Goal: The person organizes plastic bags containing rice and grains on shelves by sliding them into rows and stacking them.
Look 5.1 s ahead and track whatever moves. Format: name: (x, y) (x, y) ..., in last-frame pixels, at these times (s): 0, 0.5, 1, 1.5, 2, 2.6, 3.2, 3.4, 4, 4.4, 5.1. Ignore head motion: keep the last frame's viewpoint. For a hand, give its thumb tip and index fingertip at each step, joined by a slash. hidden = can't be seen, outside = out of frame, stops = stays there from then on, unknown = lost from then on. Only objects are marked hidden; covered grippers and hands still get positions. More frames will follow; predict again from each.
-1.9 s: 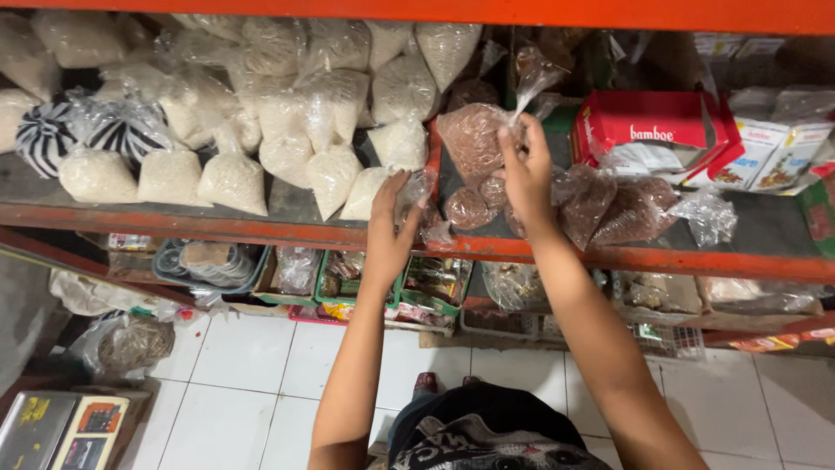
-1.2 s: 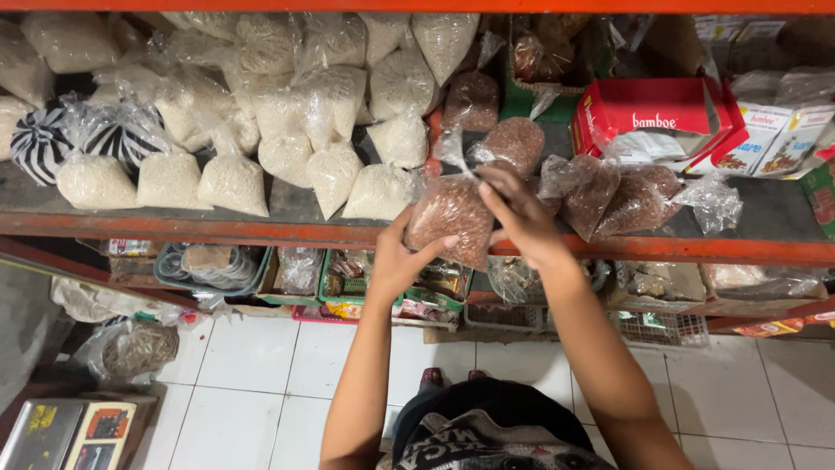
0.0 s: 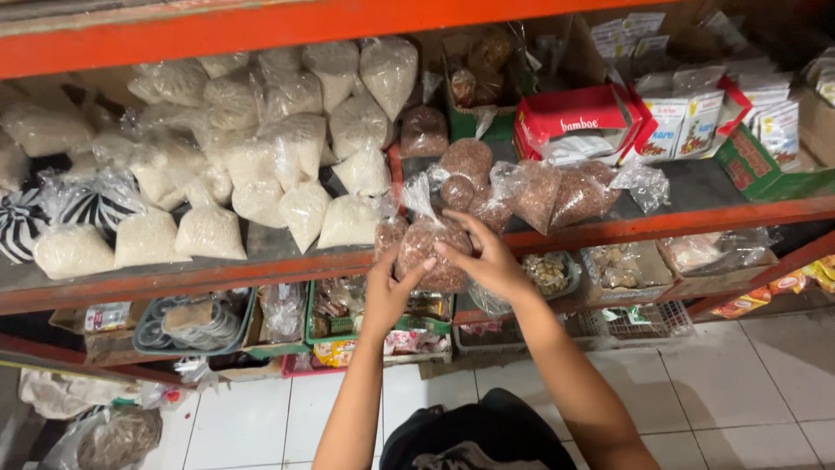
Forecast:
large bag of red rice: (433, 253) (433, 260) (424, 248) (415, 239) (417, 246) (393, 228) (418, 188) (431, 181) (429, 151) (421, 141) (426, 139)
large bag of red rice: (466, 161) (466, 161) (466, 161) (466, 161) (466, 161) (471, 159) (515, 144) (511, 152) stops
left hand: (431, 264)/(419, 240) (438, 292)/(421, 255) (424, 280)/(411, 248) (400, 209)/(404, 216) (406, 216)/(413, 207) (368, 204)/(376, 197) (399, 151)/(399, 142) (415, 140)/(423, 129) (423, 176)/(412, 153) (425, 192)/(411, 161) (422, 194)/(410, 164)
right hand: (439, 249)/(442, 213) (437, 246)/(445, 228) (433, 243)/(436, 231) (413, 251)/(423, 219) (428, 222)/(423, 211) (465, 149)/(484, 141) (476, 142)/(481, 134) (415, 204)/(423, 149) (427, 170)/(440, 139) (426, 173)/(413, 145) (438, 170)/(409, 147)

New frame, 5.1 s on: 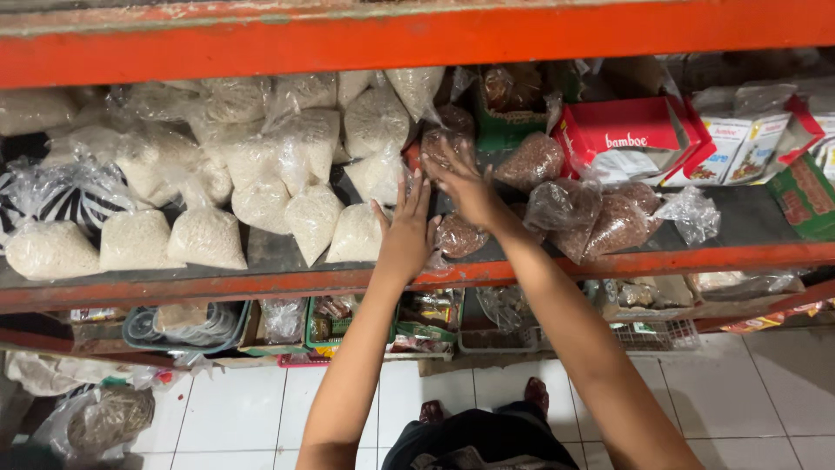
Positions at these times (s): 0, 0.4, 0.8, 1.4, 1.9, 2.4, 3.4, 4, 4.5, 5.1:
large bag of red rice: (532, 161) (532, 161) (532, 161) (531, 162) (531, 161) (518, 183) (451, 168) (453, 182) stops
small bag of red rice: (481, 212) (481, 212) (481, 212) (481, 212) (481, 212) (481, 212) (481, 212) (481, 212) (492, 214) (511, 205)
left hand: (438, 216)/(426, 180) (511, 203)/(501, 162) (549, 187)/(512, 151) (541, 187)/(508, 152) (540, 183)/(513, 156) (531, 216)/(496, 189) (429, 187)/(403, 160) (453, 202)/(422, 157) (468, 209)/(437, 161) (462, 182)/(435, 158)
right hand: (455, 184)/(425, 158) (531, 215)/(533, 194) (565, 218)/(576, 189) (566, 219)/(577, 183) (563, 215)/(566, 186) (536, 191)/(520, 175) (447, 183)/(453, 150) (452, 186)/(472, 159) (498, 203)/(502, 198) (520, 186)/(513, 184)

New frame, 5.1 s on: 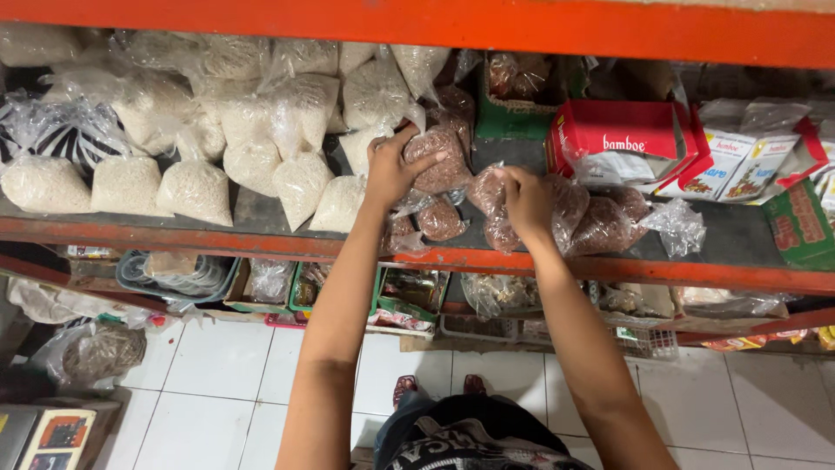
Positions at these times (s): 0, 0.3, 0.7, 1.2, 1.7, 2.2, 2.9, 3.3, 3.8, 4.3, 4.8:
large bag of red rice: (437, 159) (436, 176) (441, 175) (431, 164) stops
large bag of red rice: (566, 209) (566, 209) (566, 209) (566, 209) (566, 209) (566, 209) (559, 221) (563, 219) (533, 253) (434, 250) (428, 198)
small bag of red rice: (399, 235) (399, 235) (399, 235) (399, 235) (393, 235) (474, 200) (513, 186) (503, 188) stops
small bag of red rice: (440, 219) (440, 219) (440, 219) (441, 226) (487, 194) (483, 175) stops
small bag of red rice: (491, 191) (515, 172) stops
left hand: (442, 161)/(421, 133) (445, 168)/(428, 144) (428, 156)/(425, 122) (389, 191)/(391, 170) (392, 230)/(393, 220) (453, 172)/(452, 168) (506, 212)/(510, 178) (528, 232)/(515, 188) (554, 302)/(515, 221) (443, 291)/(410, 232) (412, 233)/(388, 200)
right hand: (503, 173)/(498, 170) (526, 157)/(520, 152) (448, 173)/(454, 136) (423, 248)/(413, 210) (502, 182)/(496, 188) (512, 230)/(509, 212) (554, 179)/(570, 168) (597, 197)/(596, 177) (590, 196)/(571, 186) (429, 266)/(435, 219) (419, 218)/(449, 171)

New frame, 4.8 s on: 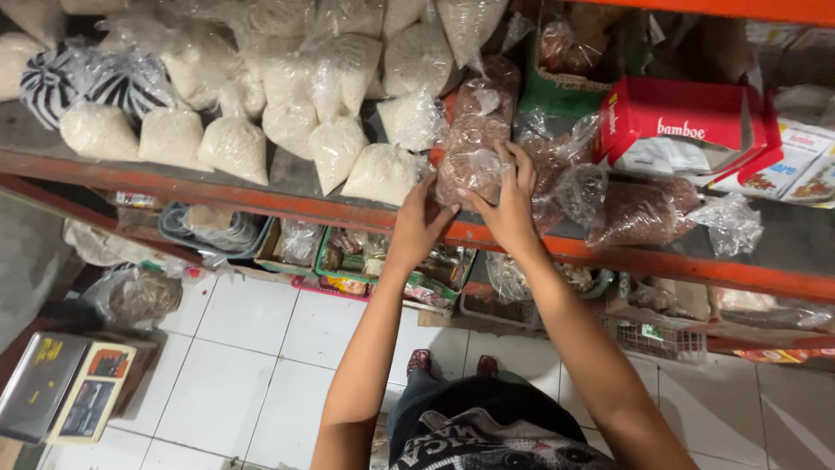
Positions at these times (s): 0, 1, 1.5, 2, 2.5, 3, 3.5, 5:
large bag of red rice: (634, 214) (634, 214) (634, 214) (634, 214) (634, 214) (655, 226) (650, 220) (463, 203)
left hand: (454, 208)/(432, 173) (463, 183)/(464, 147) (490, 201)/(489, 159) (533, 254)/(530, 212) (595, 269)/(602, 222) (656, 276)/(659, 225) (654, 301)/(646, 245) (474, 237)/(428, 180)
right hand: (463, 193)/(499, 146) (467, 199)/(487, 162) (570, 200)/(615, 169) (598, 227)/(597, 209) (686, 232)/(704, 237) (678, 240)/(693, 235) (677, 209)/(675, 204) (463, 211)/(491, 168)

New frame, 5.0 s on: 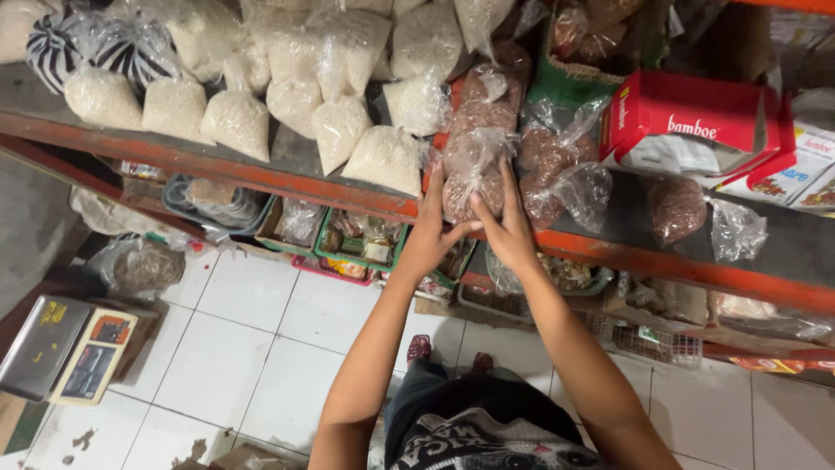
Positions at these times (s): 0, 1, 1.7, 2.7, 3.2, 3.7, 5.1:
left hand: (481, 225)/(438, 165) (492, 196)/(449, 152) (471, 177)/(453, 148) (476, 192)/(462, 150) (444, 228)/(427, 193) (531, 252)/(539, 217) (496, 261)/(516, 247)
right hand: (472, 198)/(503, 155) (498, 166)/(520, 148) (482, 182)/(507, 146) (470, 215)/(483, 173) (582, 224)/(605, 210) (590, 225)/(600, 205) (545, 178)/(558, 143)

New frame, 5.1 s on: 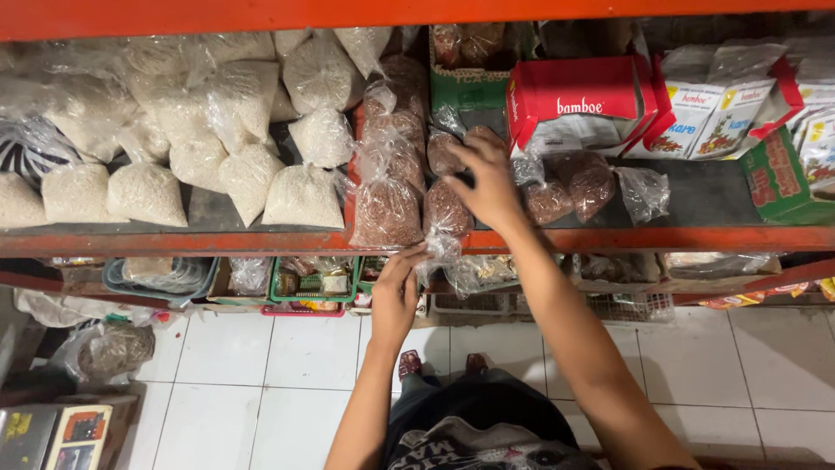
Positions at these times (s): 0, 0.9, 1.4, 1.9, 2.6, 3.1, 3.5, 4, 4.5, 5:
small bag of red rice: (444, 153) (444, 153) (444, 153) (475, 151) (575, 169) stops
small bag of red rice: (484, 144) (517, 189) (506, 195) (512, 196) (522, 198) stops
bag of red rice with long plastic top: (446, 211) (459, 211) (440, 212) (441, 207) (460, 221) (469, 226) (471, 233) (477, 222) (459, 203) (458, 158)
left hand: (412, 271)/(426, 254) (403, 258)/(406, 248) (377, 250)/(373, 243) (378, 259)/(378, 252) (427, 191)/(437, 189) (440, 198)/(431, 178) (449, 196)/(452, 198) (468, 210)/(463, 205) (432, 226)/(429, 206) (448, 236)/(446, 218)
right hand: (447, 182)/(450, 148) (545, 185)/(542, 173) (492, 186)/(492, 170) (488, 161)/(475, 147) (497, 229)/(521, 173) (469, 238)/(468, 205) (479, 261)/(481, 210) (464, 237)/(460, 170) (457, 196)/(458, 180) (474, 149)/(469, 139)

